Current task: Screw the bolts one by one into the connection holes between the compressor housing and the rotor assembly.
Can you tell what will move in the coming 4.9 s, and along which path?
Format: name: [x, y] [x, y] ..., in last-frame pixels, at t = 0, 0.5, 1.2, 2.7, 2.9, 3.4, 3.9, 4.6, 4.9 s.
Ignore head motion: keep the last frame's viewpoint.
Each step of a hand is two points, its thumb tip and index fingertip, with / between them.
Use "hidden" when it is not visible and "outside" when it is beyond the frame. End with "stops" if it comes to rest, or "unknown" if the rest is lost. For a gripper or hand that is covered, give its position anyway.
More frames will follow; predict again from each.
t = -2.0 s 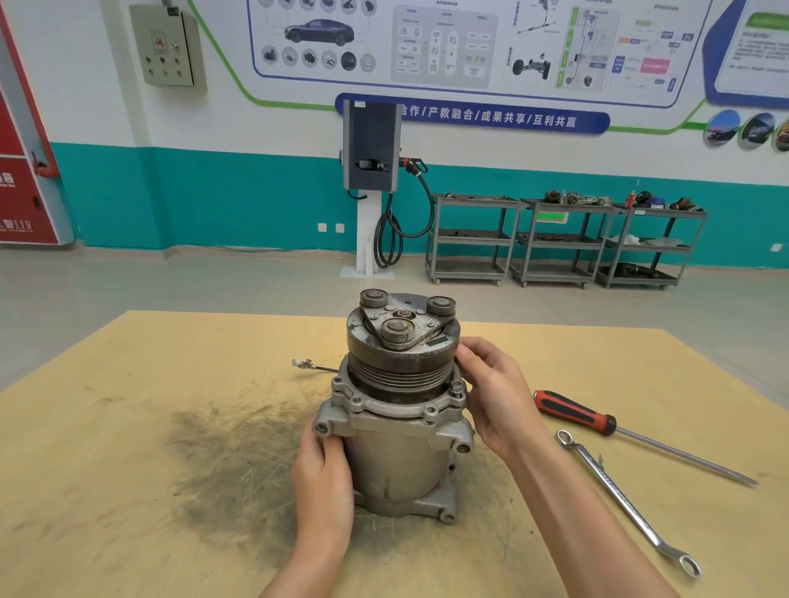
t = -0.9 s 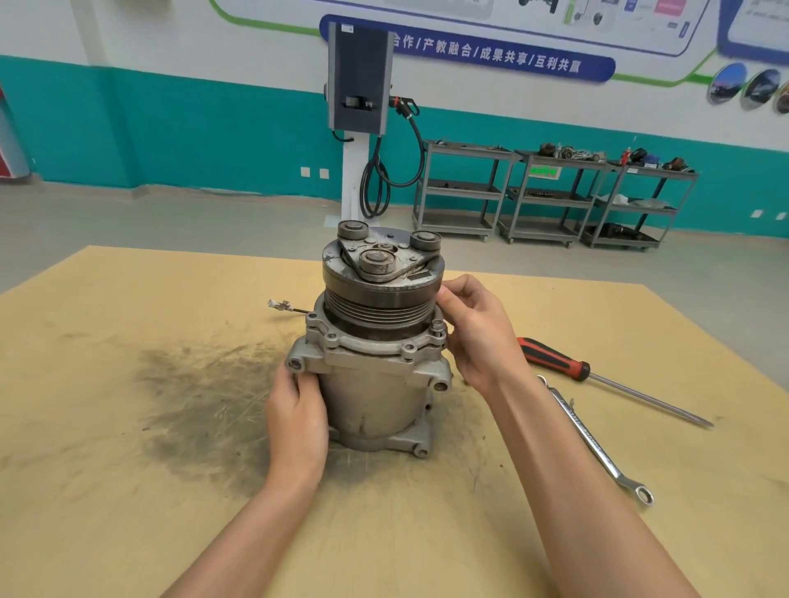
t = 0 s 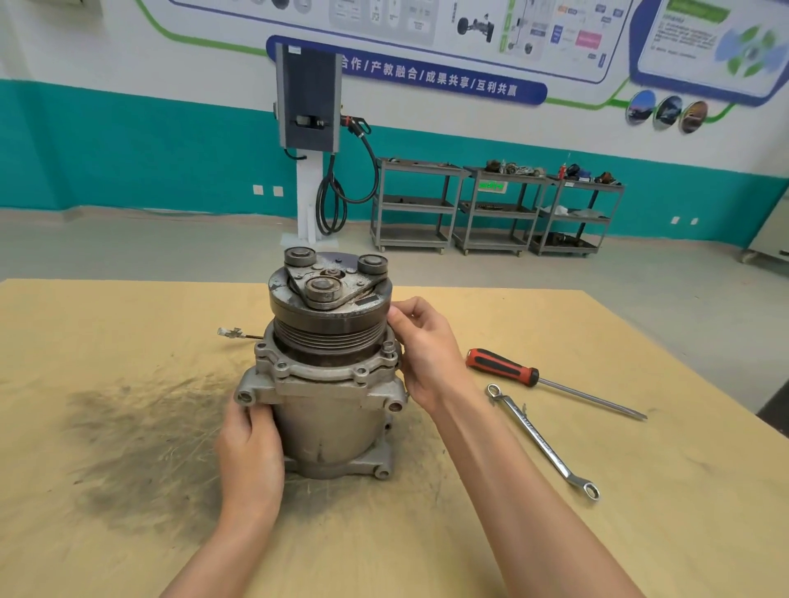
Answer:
open-end wrench: hidden [499, 452] [508, 421] [397, 288] [413, 287] [466, 334] [462, 307] [455, 341] [461, 305]
right hand: [384, 308]/[387, 315] [460, 333]/[450, 340] [494, 421]/[505, 430] [390, 290]/[388, 294] [406, 284]/[402, 291] [438, 319]/[437, 328] [440, 294]/[422, 306] [438, 319]/[416, 329] [451, 286]/[425, 308]

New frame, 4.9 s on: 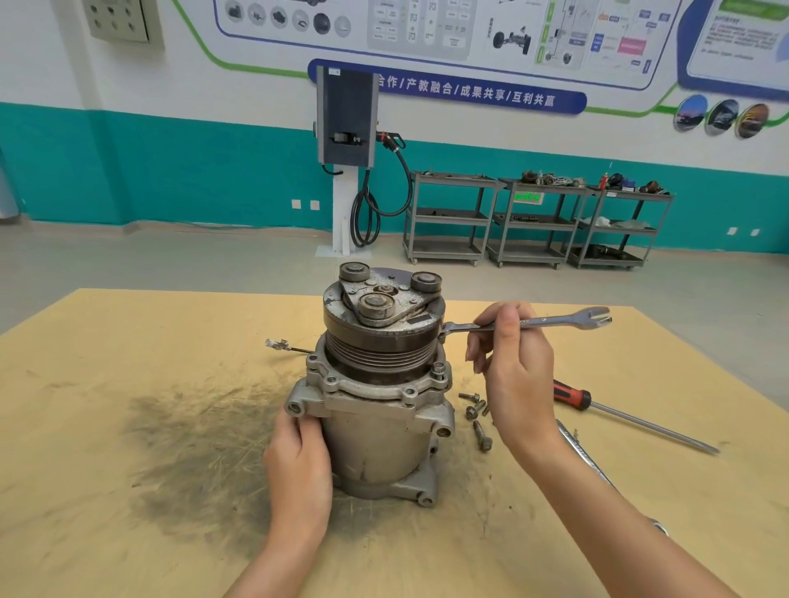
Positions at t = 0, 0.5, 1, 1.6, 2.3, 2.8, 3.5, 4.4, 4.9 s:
open-end wrench: [520, 324] [522, 287] [494, 313] [515, 328] [508, 324] [522, 343] [508, 329] [510, 334] [506, 327]
right hand: [504, 303]/[475, 325] [525, 266]/[489, 295] [494, 296]/[474, 315] [511, 310]/[483, 326] [502, 306]/[479, 319] [508, 325]/[483, 335] [499, 312]/[476, 323] [500, 318]/[477, 328] [495, 311]/[474, 322]

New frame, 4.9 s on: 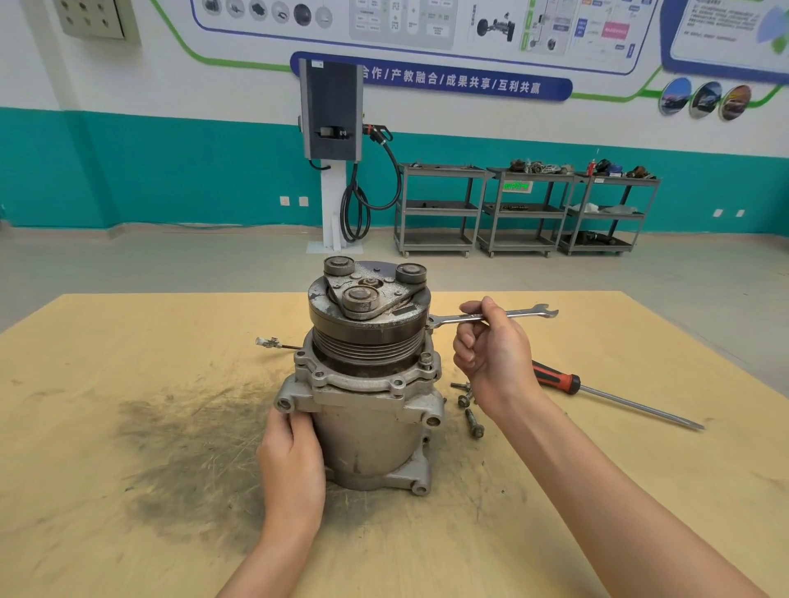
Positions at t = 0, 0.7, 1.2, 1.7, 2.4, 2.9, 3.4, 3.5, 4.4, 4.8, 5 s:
open-end wrench: [492, 316] [490, 317] [486, 318] [488, 314] [546, 425] [544, 445] [543, 457] stops
left hand: [293, 398]/[316, 399] [291, 398]/[316, 400] [292, 399]/[316, 402] [292, 401]/[316, 403] [291, 399]/[318, 407] [293, 407]/[317, 432] [292, 408]/[317, 429] [293, 410]/[317, 423] [286, 414]/[317, 412] [289, 415]/[318, 406] [291, 412]/[322, 404]
right hand: [482, 301]/[461, 312] [480, 302]/[465, 315] [477, 304]/[462, 315] [479, 300]/[464, 311] [523, 395]/[547, 435] [519, 411]/[540, 435] [472, 330]/[459, 312] [457, 333]/[437, 307] [441, 349]/[434, 338] [441, 352]/[438, 339] [435, 353]/[440, 347]

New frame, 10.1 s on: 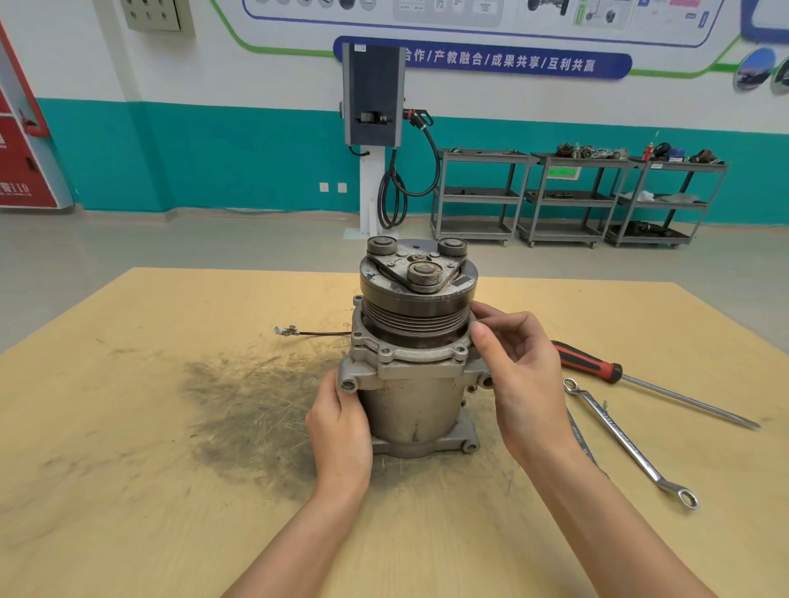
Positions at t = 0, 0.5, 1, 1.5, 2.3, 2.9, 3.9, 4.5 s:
open-end wrench: [579, 436] [579, 436] [579, 436] [579, 436] [579, 436] [584, 421] [537, 296] [555, 322]
right hand: [474, 325]/[479, 326] [477, 323]/[476, 320] [476, 323]/[475, 320] [477, 321]/[473, 319] [544, 328]/[547, 333] [565, 417]/[589, 426] [518, 293]/[525, 293] [530, 321]/[543, 312]

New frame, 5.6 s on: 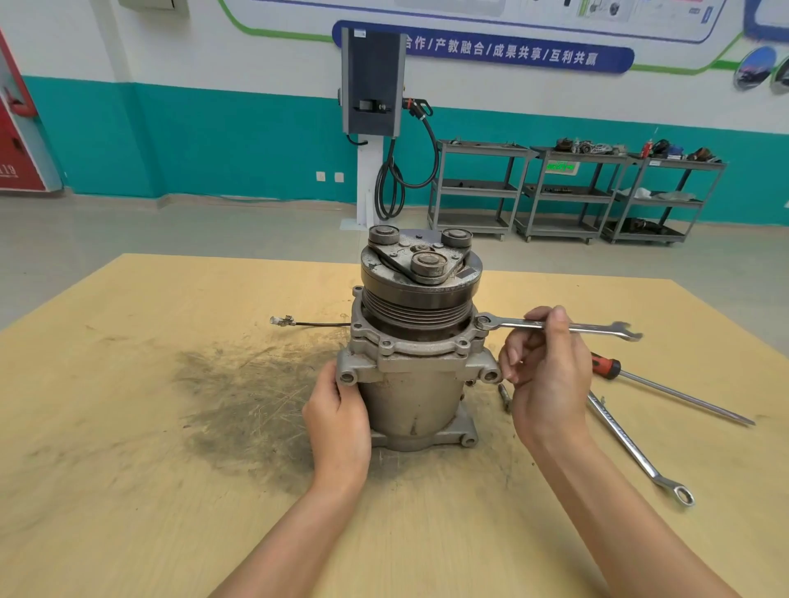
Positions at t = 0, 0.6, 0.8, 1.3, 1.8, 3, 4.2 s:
open-end wrench: [558, 327] [534, 371] [615, 336] [541, 298] [538, 302] [586, 346] [593, 336]
right hand: [556, 308]/[527, 321] [501, 337]/[491, 328] [582, 300]/[547, 320] [534, 280]/[509, 302] [533, 285]/[510, 306] [548, 318]/[523, 327] [572, 307]/[534, 325]

